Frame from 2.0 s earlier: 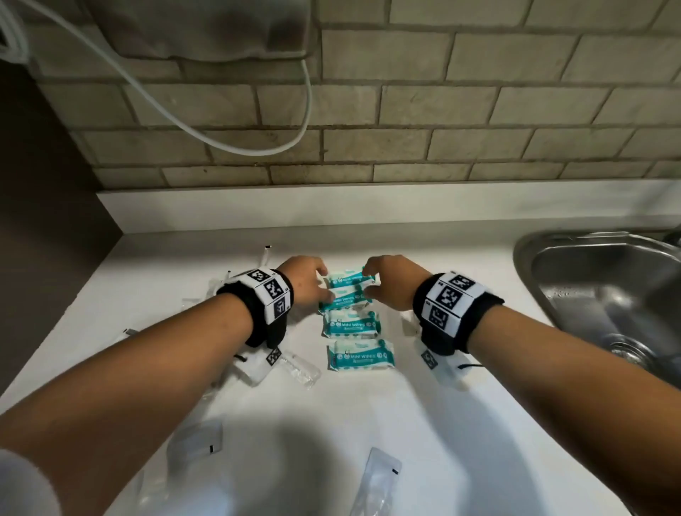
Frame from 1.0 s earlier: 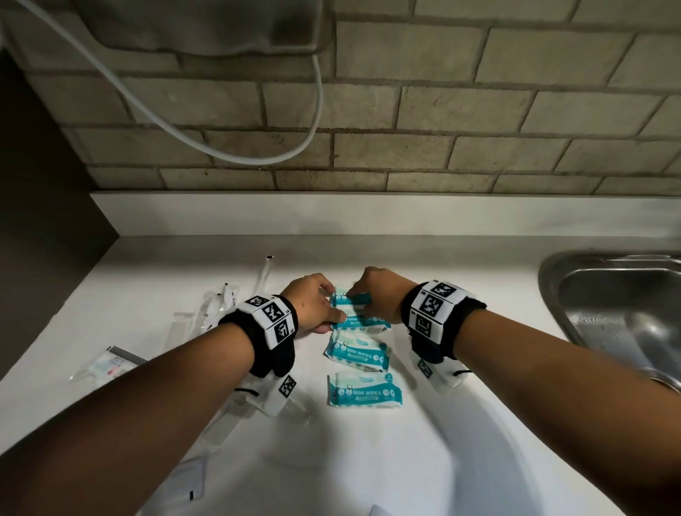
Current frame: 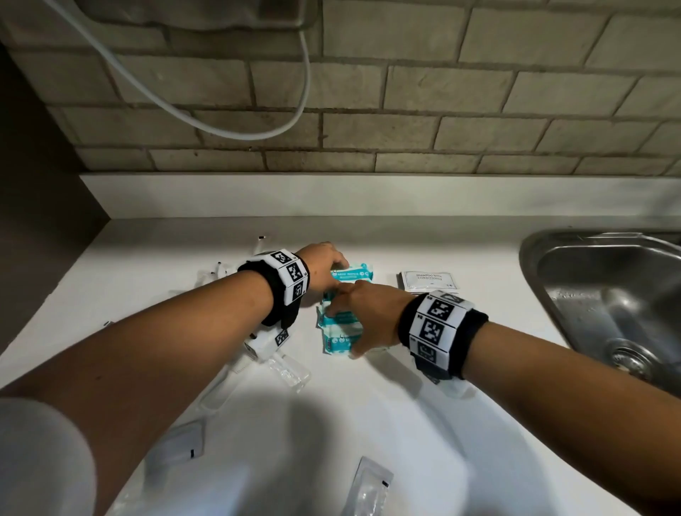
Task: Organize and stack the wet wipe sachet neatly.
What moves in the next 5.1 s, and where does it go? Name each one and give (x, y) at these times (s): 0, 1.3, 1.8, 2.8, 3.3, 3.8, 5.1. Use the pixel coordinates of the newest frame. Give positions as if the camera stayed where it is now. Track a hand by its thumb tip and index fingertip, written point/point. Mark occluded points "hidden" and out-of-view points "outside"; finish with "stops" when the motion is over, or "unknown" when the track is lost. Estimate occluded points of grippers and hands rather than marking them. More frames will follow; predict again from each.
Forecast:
teal wet wipe sachet: (336, 317) (347, 315) (347, 315) (348, 316) (346, 315) (357, 313) (357, 313)
teal wet wipe sachet: (339, 339) (361, 339) stops
left hand: (354, 287)/(346, 266) (336, 285)/(329, 266) (322, 296)/(315, 285) (336, 321)/(334, 315) (336, 328)/(334, 313) unknown
right hand: (350, 356)/(330, 317) (370, 285)/(373, 270) (359, 300)/(360, 277) (367, 331)/(359, 314) (371, 330)/(361, 315) unknown

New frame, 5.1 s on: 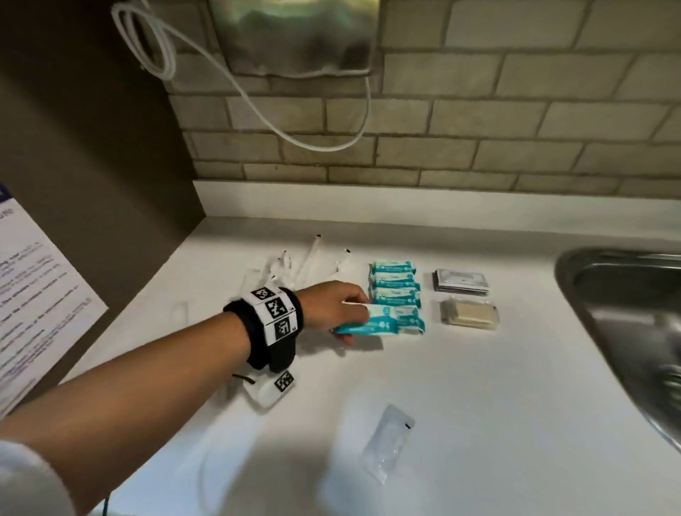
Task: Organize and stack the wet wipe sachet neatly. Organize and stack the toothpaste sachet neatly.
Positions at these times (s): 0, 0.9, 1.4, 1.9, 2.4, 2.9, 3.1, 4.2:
white toothpaste sachet: (387, 443) (387, 443) (387, 443) (387, 443) (345, 408) (310, 379) (280, 333) (270, 273)
white toothpaste sachets: hidden hidden hidden hidden (259, 311) (248, 301) (234, 305) (225, 287)

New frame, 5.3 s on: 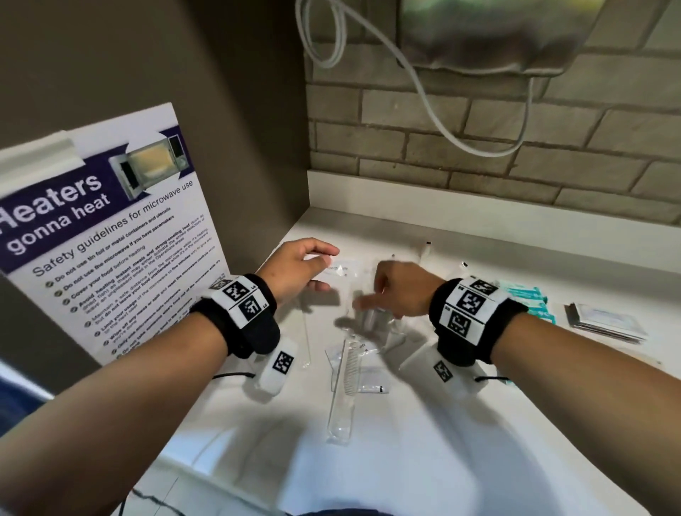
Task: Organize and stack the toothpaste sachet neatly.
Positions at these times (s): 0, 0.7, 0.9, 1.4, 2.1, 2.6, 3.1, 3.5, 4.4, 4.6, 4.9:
white toothpaste sachets: (338, 270) (294, 263) (293, 259) (328, 271) (323, 295) (316, 301) (364, 288) (361, 289) (358, 288) (358, 300) (338, 271)
white toothpaste sachet: (364, 376) (364, 376) (364, 376) (344, 369) (338, 383) (357, 300) (379, 269) (399, 242) hidden hidden hidden
comb in clear wrapper: (345, 392) (312, 335) (307, 319) stops
left hand: (330, 258)/(340, 254) (280, 250)/(293, 249) (275, 247)/(290, 246) (320, 262)/(327, 255) (317, 288)/(325, 280) (315, 294)/(329, 288) (346, 283)/(364, 276) (345, 285)/(361, 270) (342, 270)/(358, 278) (359, 290)/(367, 289) (337, 265)/(341, 256)
right hand: (354, 305)/(379, 295) (335, 311)/(321, 302) (332, 309)/(316, 287) (368, 368)/(369, 368) (360, 390)/(357, 377) (362, 327)/(363, 289) (370, 298)/(374, 289) (379, 255)/(382, 265) (378, 294)/(383, 281) (368, 312)/(380, 300) (399, 283)/(403, 283)

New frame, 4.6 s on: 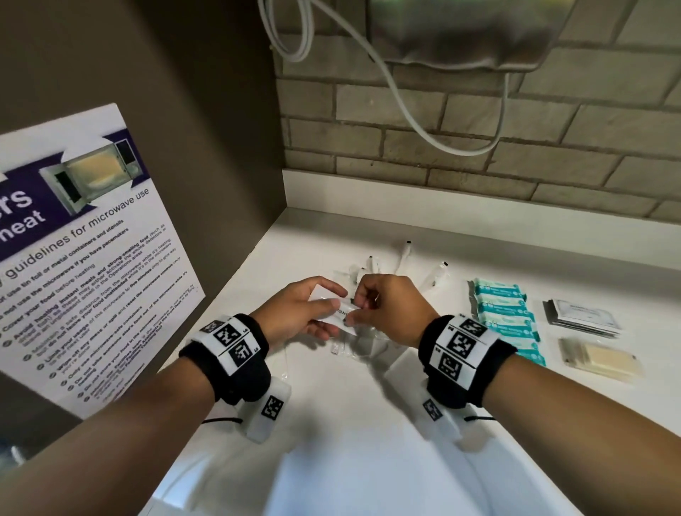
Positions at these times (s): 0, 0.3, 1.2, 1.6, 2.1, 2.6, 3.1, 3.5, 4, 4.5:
white toothpaste sachets: (335, 309) (315, 279) (297, 247) (358, 275) (389, 381) (409, 407) (409, 399) (406, 401) (517, 395) (637, 424)
white toothpaste sachet: (366, 301) (366, 301) (334, 269) hidden hidden hidden hidden hidden hidden hidden
left hand: (336, 299)/(345, 297) (313, 272)/(317, 263) (286, 244)/(297, 236) (351, 244)/(361, 257) (390, 377)/(393, 366) (391, 411)/(402, 389) (398, 399)/(396, 392) (391, 402)/(390, 396) (501, 392)/(490, 365) (627, 417)/(605, 394)
right hand: (346, 321)/(358, 309) (378, 288)/(383, 287) (350, 253)/(351, 254) (381, 274)/(386, 269) (407, 385)/(410, 380) (414, 419)/(412, 408) (417, 411)/(416, 402) (424, 414)/(419, 395) (536, 410)/(528, 393) (673, 444)/(662, 428)

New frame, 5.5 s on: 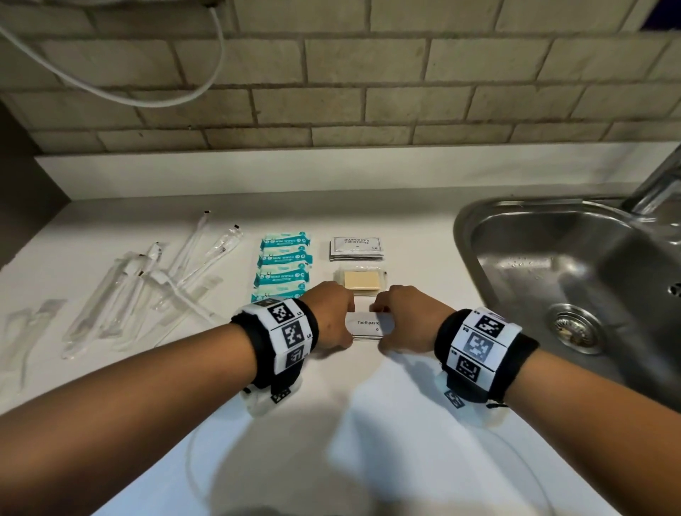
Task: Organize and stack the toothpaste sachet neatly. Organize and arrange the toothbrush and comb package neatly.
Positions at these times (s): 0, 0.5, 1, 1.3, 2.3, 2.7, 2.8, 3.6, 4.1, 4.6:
bunch of wrapped toothbrushes: (160, 280) (160, 280) (160, 280) (154, 286) (117, 253) (131, 256) (143, 262) (212, 272) (153, 285) (178, 286)
comb in clear wrapper: (186, 309) (186, 309) (186, 309) (186, 309) (186, 309) (162, 303) (155, 302) (102, 291) (77, 292) (47, 292)
left hand: (351, 340)/(350, 312) (350, 338)/(346, 312) (211, 244)/(205, 237) (129, 285)/(99, 277) (74, 264)/(79, 261) (87, 241)/(98, 218) (96, 242)/(121, 222) (134, 333)/(167, 305) (80, 311)/(103, 287) (142, 303)/(152, 286)
right hand: (385, 347)/(375, 316) (384, 342)/(377, 325) (251, 318)/(252, 284) (158, 299)/(182, 286) (169, 247)/(200, 232) (106, 224)/(115, 222) (94, 218)/(127, 219) (166, 246)/(195, 242) (102, 263)/(136, 256) (169, 268)/(175, 270)

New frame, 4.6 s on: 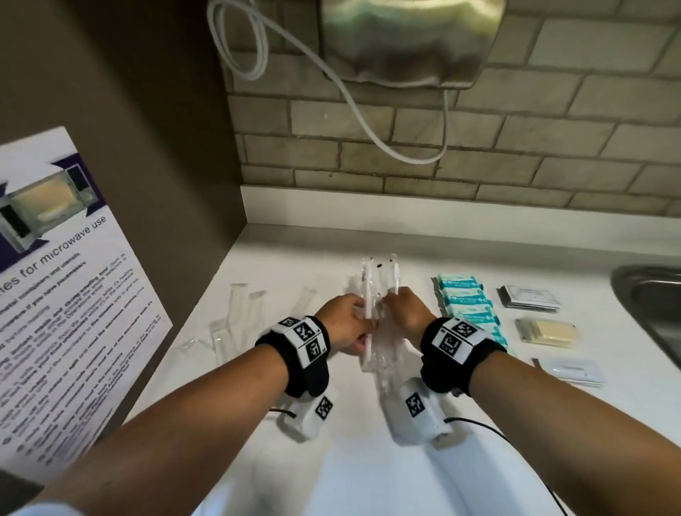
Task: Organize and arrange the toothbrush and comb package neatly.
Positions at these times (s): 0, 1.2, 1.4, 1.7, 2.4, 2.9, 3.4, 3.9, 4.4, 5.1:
bunch of wrapped toothbrushes: (380, 314) (395, 327) (400, 328) (401, 330) (392, 328) (402, 326) (404, 321) (409, 325) (416, 325) (418, 320)
left hand: (378, 327)/(374, 312) (364, 313)/(357, 302) (403, 330)/(406, 316) (410, 337)/(393, 325) (376, 318)/(378, 311) (401, 315)/(390, 308) (408, 324)/(394, 326) (395, 326)/(397, 320) (406, 353)/(399, 322) (420, 353)/(409, 311)
right hand: (384, 297)/(382, 300) (400, 295)/(409, 294) (411, 326)/(414, 306) (422, 322)/(427, 305) (407, 333)/(395, 325) (412, 315)/(416, 315) (433, 322)/(437, 316) (437, 326)/(436, 322) (432, 353)/(431, 332) (439, 351)/(430, 336)

